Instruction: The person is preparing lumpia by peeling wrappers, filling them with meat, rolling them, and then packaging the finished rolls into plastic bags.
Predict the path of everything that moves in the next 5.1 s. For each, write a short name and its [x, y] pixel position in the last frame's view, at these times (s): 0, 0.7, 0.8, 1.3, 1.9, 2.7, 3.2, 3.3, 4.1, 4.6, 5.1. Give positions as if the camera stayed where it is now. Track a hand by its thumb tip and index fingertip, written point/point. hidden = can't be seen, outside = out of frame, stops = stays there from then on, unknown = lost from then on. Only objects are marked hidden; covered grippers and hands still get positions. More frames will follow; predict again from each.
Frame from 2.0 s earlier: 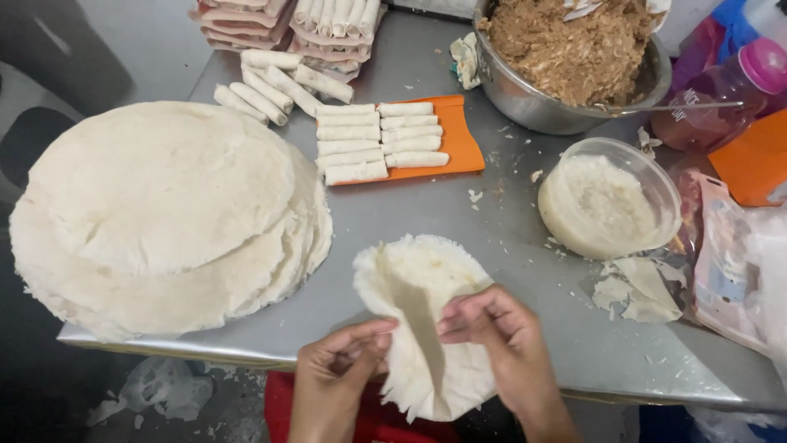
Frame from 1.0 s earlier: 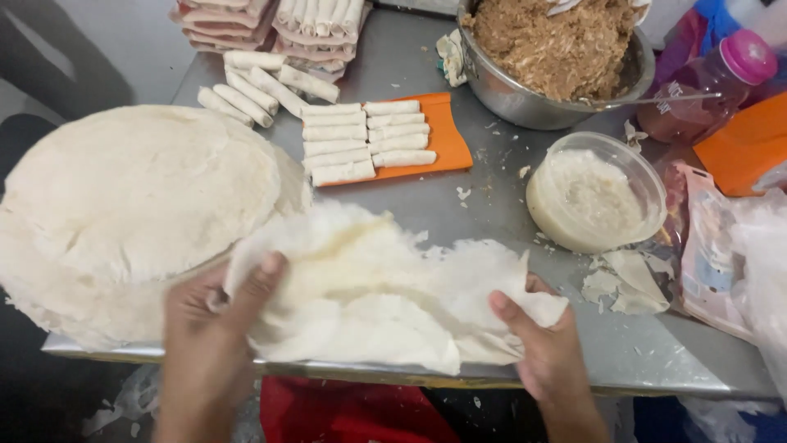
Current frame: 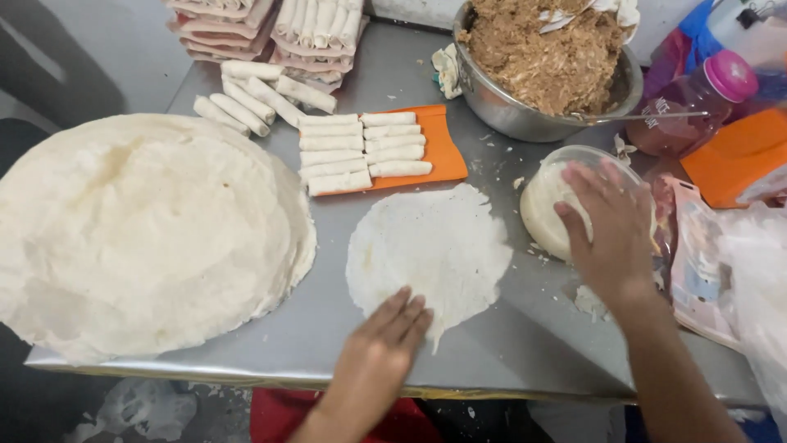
thin lumpia wrapper: [428, 258] [405, 315] [404, 322] [406, 308] [406, 308] [406, 308] [406, 308] [406, 308] [406, 308] [406, 308] [402, 265]
metal fork: [630, 117] [630, 117] [630, 117] [608, 107] [586, 96] [471, 300] [453, 313] [514, 241] [479, 307] [627, 85] [622, 104]
portion of meat filling: hidden hidden hidden hidden [550, 86] [400, 343] [404, 340] [410, 333] [409, 337] [408, 334] hidden
left hand: [411, 342]/[430, 312] [428, 392]/[432, 379] [428, 392]/[431, 378] [434, 390]/[426, 384] [430, 383]/[430, 376] [419, 357]/[400, 301] [409, 353]/[404, 327] [410, 354]/[402, 326] [407, 356]/[404, 324] [394, 432]/[396, 353] [400, 291]/[397, 273]
right hand: [560, 206]/[553, 193] [415, 281]/[383, 255] [409, 256]/[384, 227] [538, 131]/[544, 115] [598, 81]/[595, 89] [495, 289]/[495, 292] [483, 295]/[483, 305] [555, 225]/[553, 233] [508, 298]/[512, 302] [662, 108]/[653, 119] [422, 266]/[416, 255]

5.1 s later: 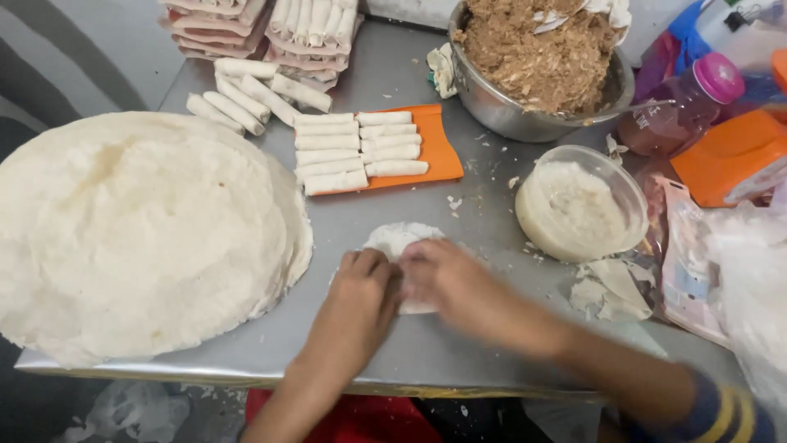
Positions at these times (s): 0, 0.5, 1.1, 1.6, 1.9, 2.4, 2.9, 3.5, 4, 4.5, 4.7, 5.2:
thin lumpia wrapper: [401, 265] [404, 280] [390, 278] [392, 265] [393, 261] [394, 250] [389, 240] [404, 221] [425, 268] [448, 288] [416, 294] [405, 288]
orange plastic sheet tray: [401, 146] [401, 146] [401, 146] [401, 146] [401, 146] [401, 146] [401, 146] [401, 146] [400, 145] [418, 255] stops
two-row batch of lumpia rolls: [360, 150] [360, 150] [360, 150] [360, 150] [360, 150] [360, 150] [360, 150] [360, 150] [357, 144] [385, 242] [378, 246] [373, 247]
left hand: [398, 290]/[395, 272] [377, 334]/[378, 305] [374, 347]/[384, 317] [392, 291]/[396, 302] [387, 295]/[395, 268] [385, 272]/[391, 255] [375, 255]/[380, 236] [390, 225]/[397, 220] [394, 129]/[376, 108] [413, 279]/[405, 203] [426, 273]/[413, 201] [432, 282]/[424, 203]
right hand: [419, 265]/[413, 255] [432, 320]/[417, 304] [430, 324]/[398, 323] [401, 302]/[405, 303] [407, 280]/[401, 280] [411, 261]/[407, 259] [407, 243]/[407, 234] [413, 232]/[404, 212] [435, 262]/[424, 260] [476, 275]/[467, 260] [446, 293]/[445, 283] [635, 257]/[631, 259]

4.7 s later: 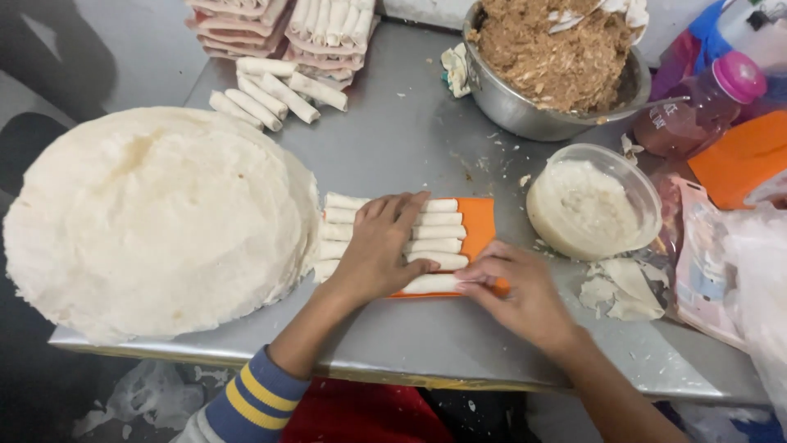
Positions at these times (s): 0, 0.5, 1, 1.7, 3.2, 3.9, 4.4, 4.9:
thin lumpia wrapper: [432, 284] [422, 276] [422, 276] [422, 276] [422, 276] [487, 352] [506, 299] [483, 299]
orange plastic sheet tray: [430, 246] [431, 247] [431, 247] [431, 247] [445, 241] [464, 353] [489, 288] [469, 293]
two-row batch of lumpia rolls: [393, 240] [389, 241] [389, 241] [389, 241] [395, 240] [448, 326] [479, 267] [455, 270]
printed plastic bag: hidden hidden hidden [441, 390] [106, 226] [333, 186] [356, 201] [339, 223]
left hand: [441, 269]/[428, 197] [446, 277]/[439, 200] [451, 262]/[432, 185] [396, 368]/[413, 305] [67, 261]/[123, 246] [349, 261]/[344, 252] [402, 281]/[429, 228] [386, 300]/[410, 245]
right hand: [460, 288]/[459, 279] [654, 257]/[649, 258] unknown

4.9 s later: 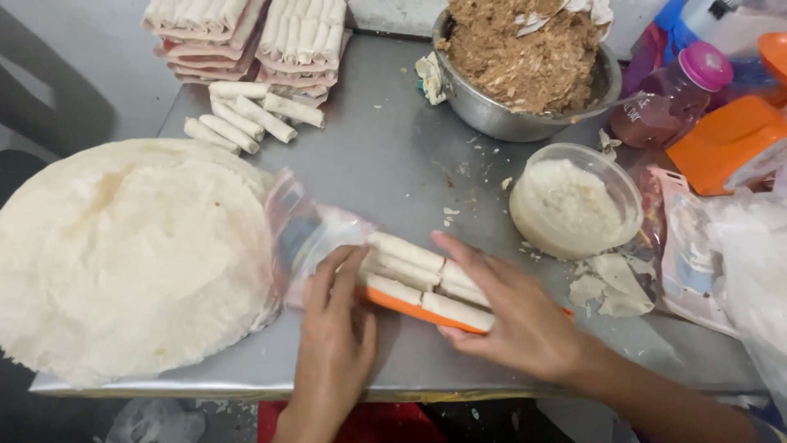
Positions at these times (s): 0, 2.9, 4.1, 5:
orange plastic sheet tray: [453, 302] [457, 352] [455, 301] [450, 287]
two-row batch of lumpia rolls: [435, 282] [434, 326] [430, 285] [422, 270]
printed plastic bag: [317, 244] [378, 239] [353, 231] [343, 233]
left hand: [370, 315]/[389, 260] [352, 283]/[364, 266] [352, 271]/[361, 255] [345, 267]/[363, 236]
right hand: [446, 335]/[436, 233] [511, 393]/[512, 355] [428, 312]/[372, 309] [402, 302]/[411, 306]

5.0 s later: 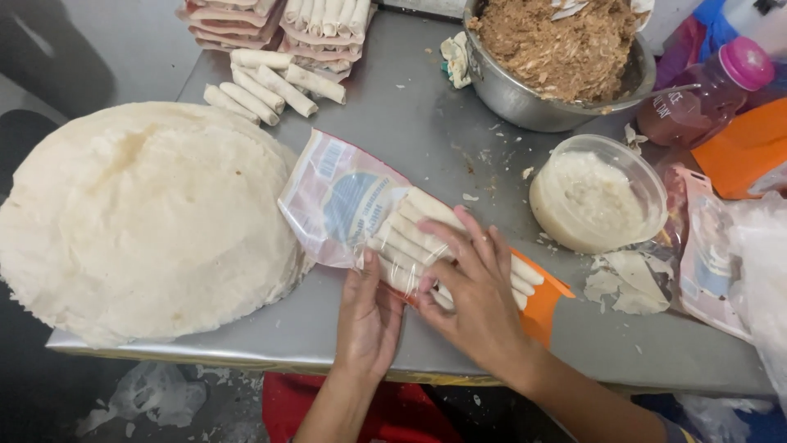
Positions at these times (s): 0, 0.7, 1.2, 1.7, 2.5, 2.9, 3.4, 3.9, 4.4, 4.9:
orange plastic sheet tray: [473, 277] [451, 339] [444, 334] [440, 327] [454, 147] [468, 239] [478, 307] [456, 297] [447, 254] [406, 243]
two-row batch of lumpia rolls: [445, 258] [438, 327] [441, 313] [423, 304] [440, 216] [389, 176] [327, 11] [314, 14] hidden hidden
printed plastic bag: [366, 215] [376, 236] [432, 288] [422, 302] [439, 235] [389, 176] [326, 14] [314, 16] hidden hidden
left hand: [368, 250]/[386, 220] [370, 266]/[387, 252] [439, 337]/[421, 321] [467, 380]/[465, 354] [434, 253]/[443, 207] [405, 81]/[390, 67] [310, 32]/[269, 33] [340, 73]/[341, 37] [428, 303]/[465, 263] [432, 301]/[433, 267]

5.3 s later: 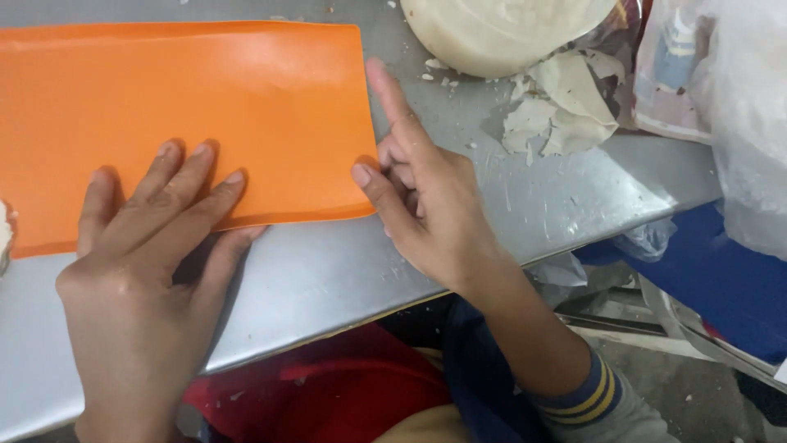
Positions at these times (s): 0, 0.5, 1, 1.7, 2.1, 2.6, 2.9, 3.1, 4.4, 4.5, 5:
right hand: [361, 168]/[382, 73] [366, 171]/[343, 134] [367, 172]/[341, 136] [365, 173]/[340, 140] [367, 175]/[340, 137] [372, 177]/[344, 139] stops

